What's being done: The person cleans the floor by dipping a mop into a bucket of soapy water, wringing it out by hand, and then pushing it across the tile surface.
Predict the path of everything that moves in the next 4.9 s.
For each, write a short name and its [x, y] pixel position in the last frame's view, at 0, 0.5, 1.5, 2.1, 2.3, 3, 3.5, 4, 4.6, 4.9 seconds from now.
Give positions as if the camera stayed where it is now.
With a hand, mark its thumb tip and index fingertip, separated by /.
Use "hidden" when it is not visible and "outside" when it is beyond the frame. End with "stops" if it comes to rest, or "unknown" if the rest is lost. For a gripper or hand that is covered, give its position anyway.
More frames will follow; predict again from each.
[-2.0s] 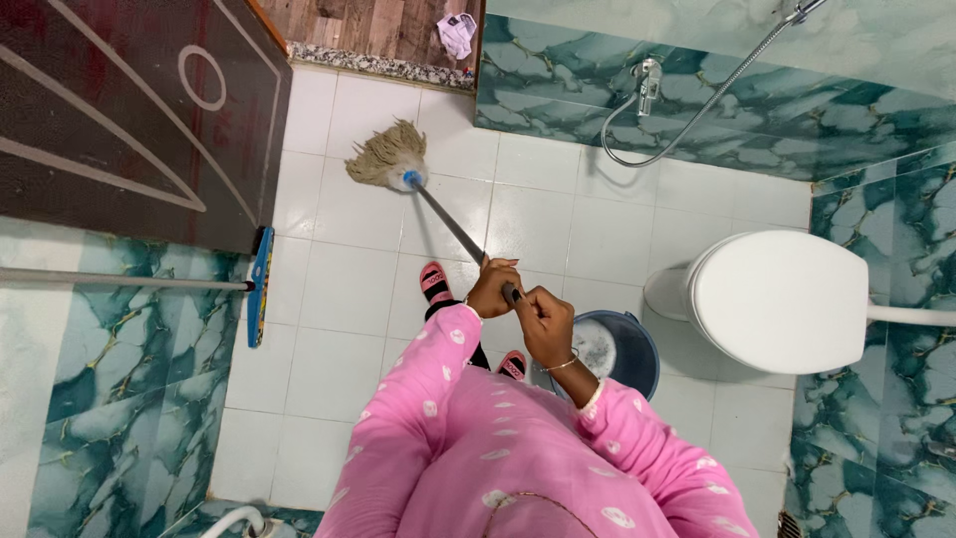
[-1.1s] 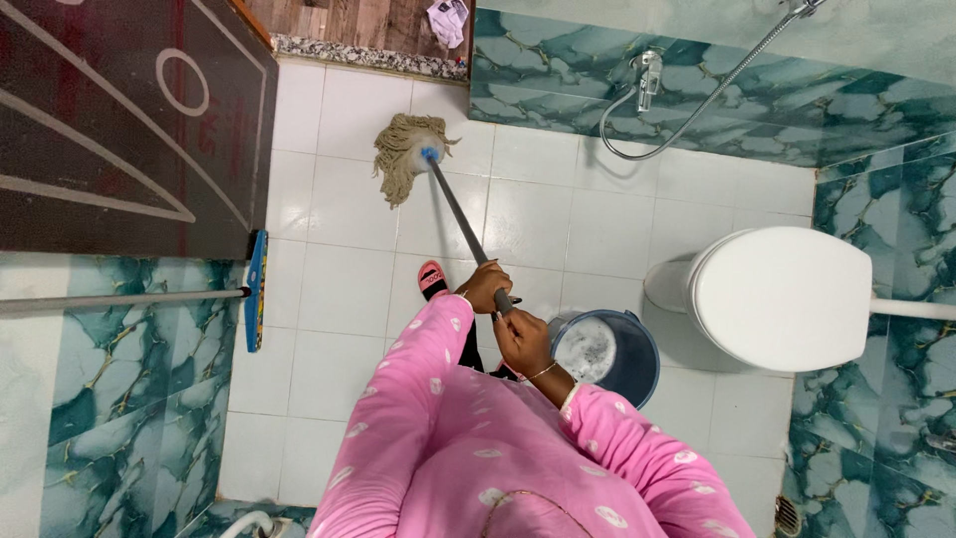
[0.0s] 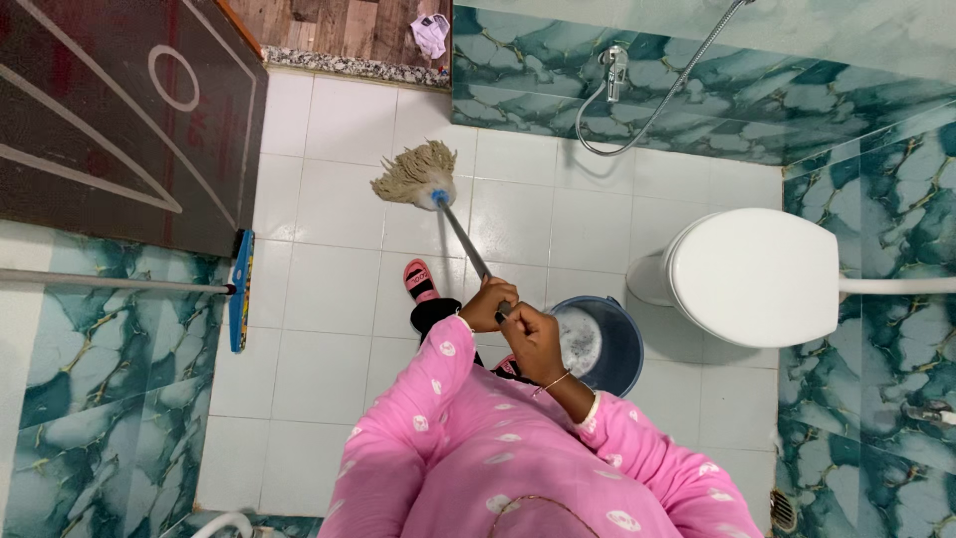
string mop with grey handle: [454, 226] [444, 182] [420, 185] [462, 270] [465, 245] [457, 185] [474, 273] [497, 290] [497, 202] [504, 224]
left hand: [515, 317]/[506, 308] [491, 305]/[487, 293] [488, 290]/[476, 283] [501, 377]/[496, 367] [494, 358]/[491, 353] [461, 312]/[453, 297] [502, 368]/[495, 362] [512, 406]/[501, 391] [471, 322]/[470, 307] [506, 346]/[495, 328]
right hand: [506, 316]/[512, 329] [476, 302]/[485, 309] [474, 282]/[479, 297] [484, 378]/[489, 394] [485, 358]/[490, 375] [433, 316]/[437, 321] [504, 387]/[495, 398] [512, 425]/[505, 430] [435, 329]/[439, 336] [478, 344]/[478, 351]

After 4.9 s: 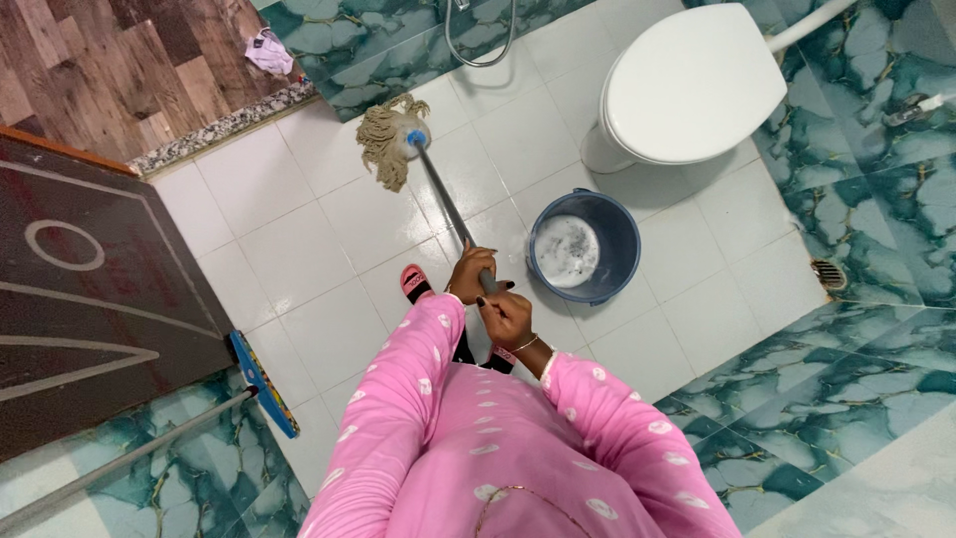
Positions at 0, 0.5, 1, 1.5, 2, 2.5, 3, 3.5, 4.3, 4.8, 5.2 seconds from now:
string mop with grey handle: [436, 182] [473, 253] [450, 196] [423, 126] [431, 178] [402, 258] [392, 255] [414, 156] [401, 116] [376, 166] [433, 119]
left hand: [507, 287]/[488, 278] [530, 354]/[518, 340] [497, 305]/[490, 292] [467, 262]/[459, 247] [482, 291]/[470, 270] [420, 348]/[422, 334] [404, 341]/[401, 326] [400, 265]/[393, 251] [367, 229]/[361, 211] [336, 269]/[332, 247] [387, 225]/[382, 206]
right hand: [478, 301]/[482, 307] [525, 372]/[528, 381] [488, 310]/[492, 321] [447, 254]/[447, 258] [501, 277]/[496, 281] [385, 373]/[391, 382] [361, 361]/[366, 381] [354, 264]/[355, 279] [293, 209]/[293, 220] [259, 253]/[250, 265] [326, 199]/[321, 204]

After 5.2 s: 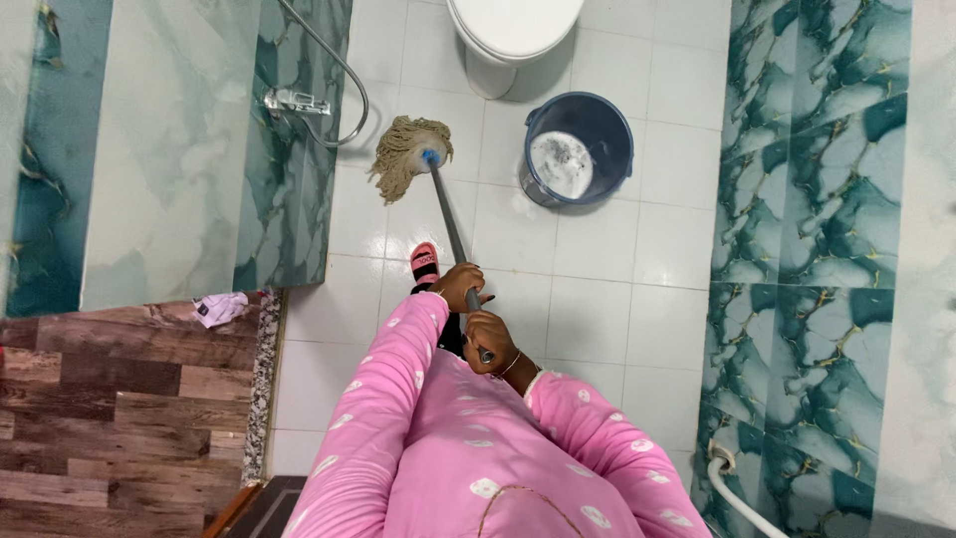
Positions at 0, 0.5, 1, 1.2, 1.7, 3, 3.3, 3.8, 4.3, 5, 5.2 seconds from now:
string mop with grey handle: [444, 203] [422, 88] [458, 137] [471, 138] [459, 101] [437, 43] [441, 42] outside outside outside outside
left hand: [489, 299]/[470, 294] [458, 197]/[447, 187] [501, 217]/[506, 198] [515, 217]/[521, 200] [494, 182]/[492, 183] [478, 162]/[477, 155] [473, 163]/[472, 158] [456, 66]/[458, 54] [444, 31]/[449, 23] [455, 122]/[446, 112] [453, 95]/[445, 83]
right hand: [473, 336]/[481, 343] [429, 204]/[433, 203] [499, 227]/[510, 232] [515, 221]/[527, 227] [485, 198]/[494, 197] [467, 154]/[473, 153] [463, 156]/[470, 152] [438, 48]/[441, 38] [425, 0]/outside [445, 98]/[450, 95] [444, 56]/[447, 59]

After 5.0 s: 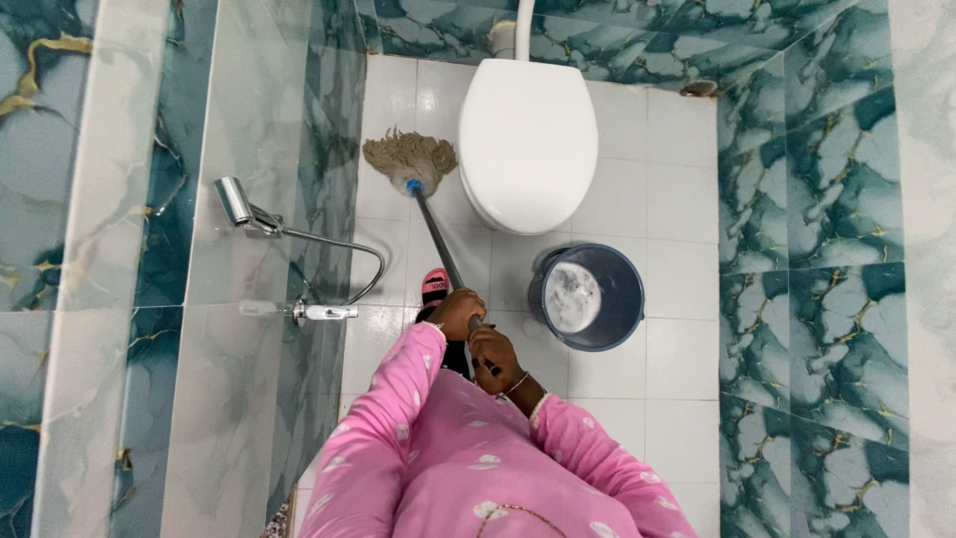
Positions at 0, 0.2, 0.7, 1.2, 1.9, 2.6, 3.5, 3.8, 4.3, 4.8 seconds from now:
string mop with grey handle: [430, 224] [428, 201] [420, 99] [426, 177] [455, 202] [459, 143] [493, 295] [484, 361] [483, 421] [471, 382]
left hand: [478, 331]/[470, 324] [475, 304]/[468, 294] [455, 184]/[452, 179] [454, 269]/[447, 257] [464, 311]/[456, 306] [464, 248]/[463, 249] [527, 372]/[525, 370] [520, 420]/[514, 417] [534, 470]/[531, 468] [527, 452]/[524, 455]
right hand: [481, 359]/[487, 361] [477, 314]/[481, 322] [452, 173]/[459, 179] [439, 287]/[444, 285] [439, 333]/[448, 336] [455, 271]/[458, 267] [535, 431]/[544, 430] [520, 489]/[529, 494] [541, 534]/outside [532, 508]/[537, 522]

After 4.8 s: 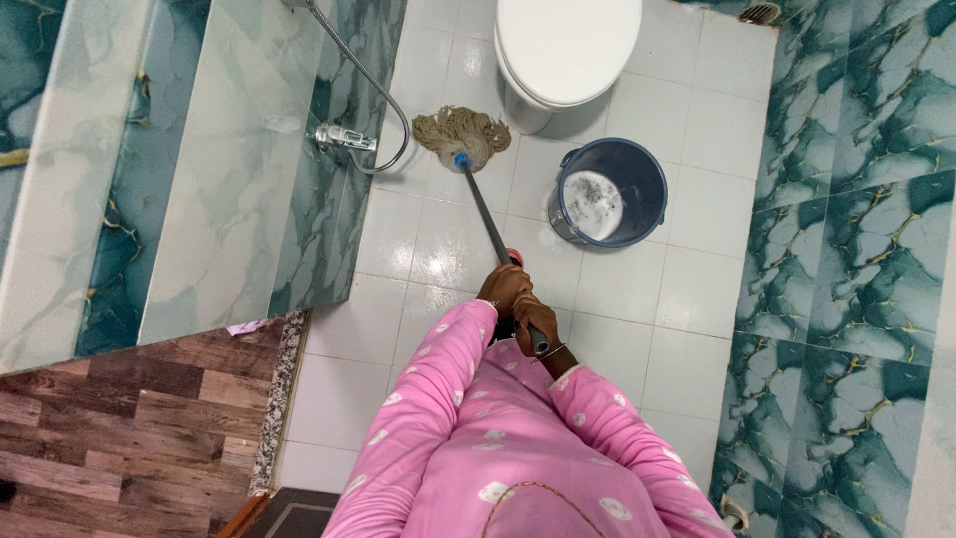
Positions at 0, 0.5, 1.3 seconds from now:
string mop with grey handle: [478, 199] [483, 94] [446, 226]
left hand: [525, 295]/[521, 296] [521, 179]/[518, 182] [502, 298]/[498, 300]
right hand: [520, 312]/[523, 325] [522, 184]/[528, 186] [494, 315]/[503, 319]

